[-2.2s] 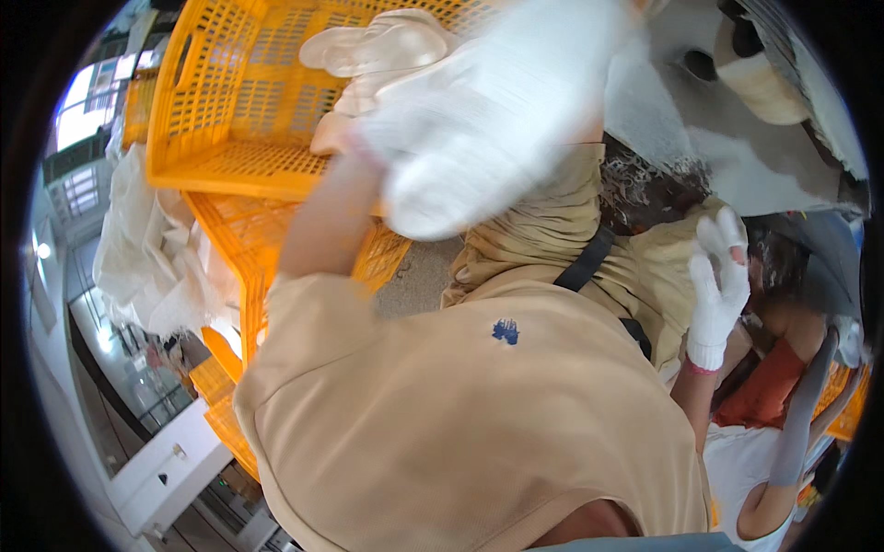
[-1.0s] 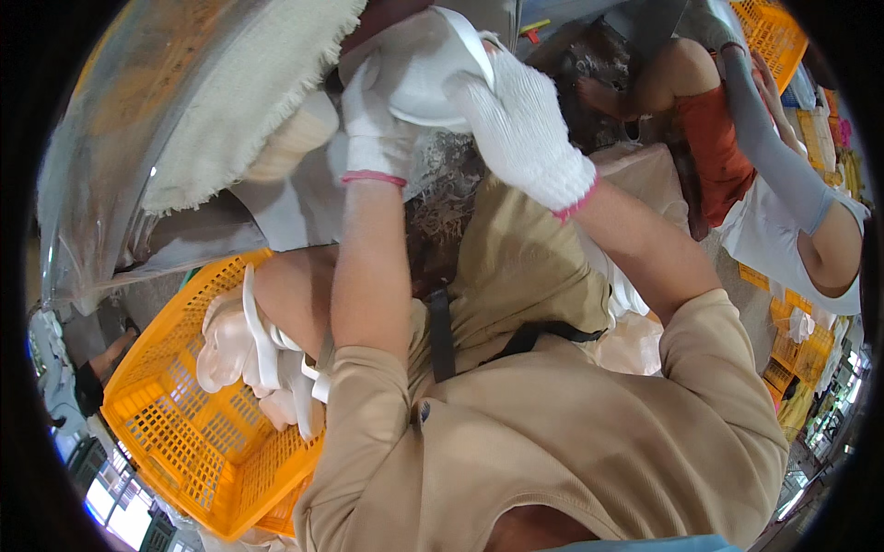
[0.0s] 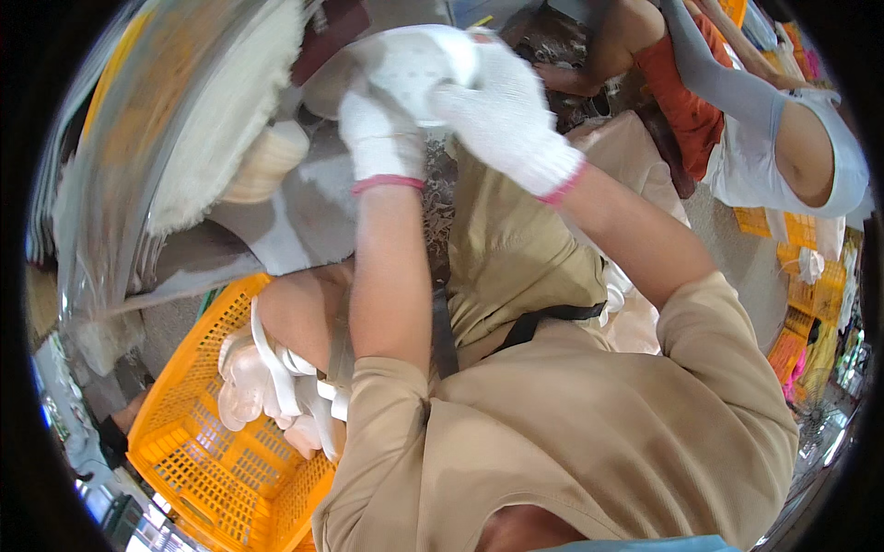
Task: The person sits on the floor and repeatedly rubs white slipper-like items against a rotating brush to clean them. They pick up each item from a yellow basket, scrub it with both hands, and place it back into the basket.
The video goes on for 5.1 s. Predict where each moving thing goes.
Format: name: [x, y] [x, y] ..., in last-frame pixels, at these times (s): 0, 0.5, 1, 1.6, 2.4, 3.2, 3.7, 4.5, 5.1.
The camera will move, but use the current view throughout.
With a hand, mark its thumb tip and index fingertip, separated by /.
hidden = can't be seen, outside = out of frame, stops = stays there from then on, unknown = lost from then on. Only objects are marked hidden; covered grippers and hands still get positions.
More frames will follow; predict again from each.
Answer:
white slipper sole: [398, 72] [393, 163] [391, 197] [328, 161] [389, 222] [335, 170] [317, 180] [323, 180] [360, 200]
left hand: [359, 57]/[384, 42] [373, 153]/[372, 154] [314, 160]/[375, 124] [321, 152]/[339, 134] [300, 156]/[359, 141] [304, 149]/[325, 119] [291, 161]/[311, 143] [292, 174]/[309, 149] [304, 169]/[346, 142]
right hand: [442, 91]/[448, 59] [358, 69]/[386, 60] [440, 229]/[398, 216] [322, 198]/[325, 171] [358, 260]/[354, 217] [324, 216]/[333, 180] [301, 229]/[329, 193] [301, 226]/[318, 183] [374, 266]/[383, 245]

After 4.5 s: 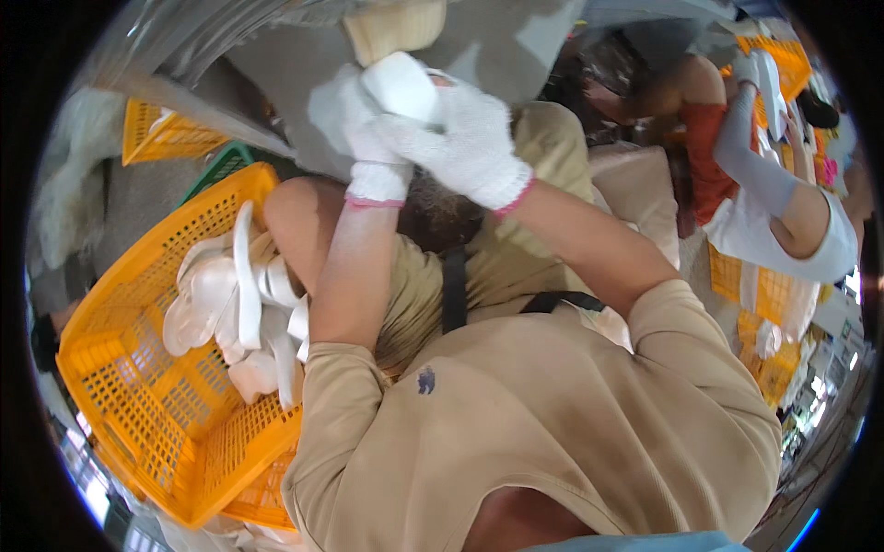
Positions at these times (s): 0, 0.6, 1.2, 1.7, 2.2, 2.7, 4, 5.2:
white slipper sole: [401, 88] [427, 123] [513, 140] [203, 310] hidden hidden hidden hidden
white slipper sole: hidden hidden hidden hidden [562, 122] [526, 36] [467, 27] [442, 123]
left hand: [364, 72]/[390, 57] [369, 77]/[421, 69] [419, 67]/[438, 77] [206, 283]/[197, 276] [486, 106]/[498, 113] [465, 6]/outside [421, 41]/[423, 48] [437, 72]/[462, 77]
right hand: [371, 118]/[397, 87] [439, 186]/[451, 169] [570, 198]/[560, 179] [629, 202]/[631, 180] [626, 184]/[631, 159] [583, 70]/[585, 33] [507, 11]/[512, 19] [478, 180]/[463, 162]

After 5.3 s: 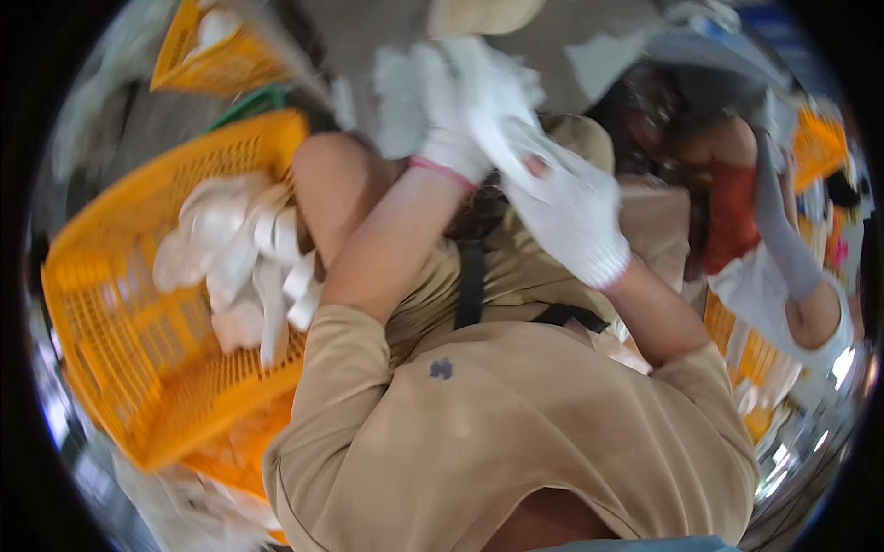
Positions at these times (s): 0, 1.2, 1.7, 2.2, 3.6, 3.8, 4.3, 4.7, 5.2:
white slipper sole: [490, 108] [507, 158] [502, 127] [479, 66] [505, 160] [491, 94] [517, 142] [210, 259] hidden
left hand: [492, 54]/[516, 65] [460, 38]/[509, 64] [443, 62]/[514, 66] [443, 40]/[482, 35] [433, 56]/[465, 49] [430, 42]/[471, 41] [503, 53]/[513, 57] [263, 184]/[260, 179] [228, 184]/[229, 173]
right hand: [516, 155]/[501, 130] [462, 135]/[474, 103] [499, 210]/[519, 165] [467, 94]/[486, 63] [457, 116]/[464, 89] [483, 169]/[494, 130] [563, 161]/[548, 143] [679, 253]/[684, 248] [557, 179]/[548, 145]

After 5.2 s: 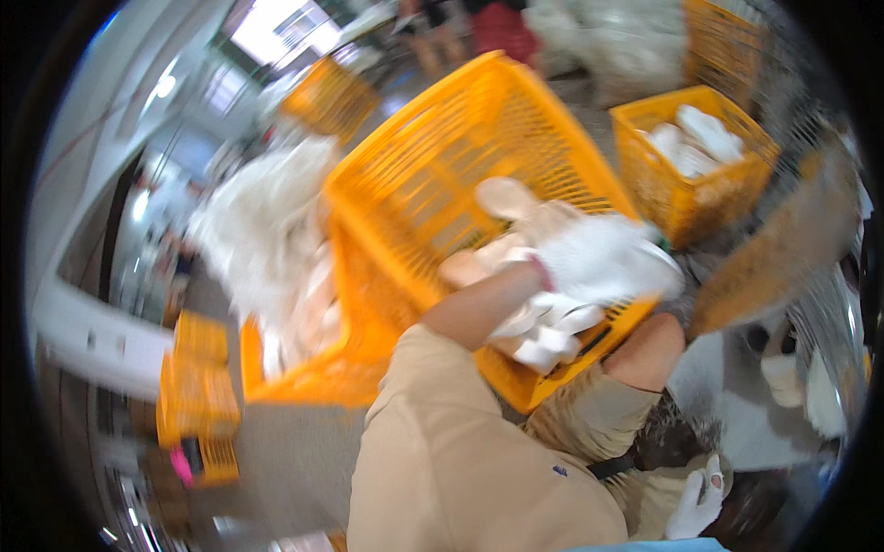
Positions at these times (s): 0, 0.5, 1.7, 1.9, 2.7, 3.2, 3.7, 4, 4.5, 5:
white slipper sole: hidden [722, 493] [748, 411] [743, 453] [761, 401] [757, 436] [741, 396] [748, 388] [722, 412] [736, 407]
left hand: [647, 275]/[645, 266] [734, 455]/[736, 445] [740, 401]/[740, 377] [766, 427]/[763, 422] [753, 384]/[746, 371] [770, 413]/[767, 423] [753, 362]/[756, 380] [757, 378]/[760, 376] [755, 334]/[765, 371] [752, 351]/[770, 398]
right hand: [696, 480]/[713, 461] [701, 547]/[713, 541] [797, 409]/[790, 415] [785, 433]/[783, 438] [799, 409]/[792, 419] [725, 483]/[739, 471] [737, 406]/[742, 409] [744, 392]/[750, 395] [746, 388]/[743, 378] [720, 431]/[741, 422]

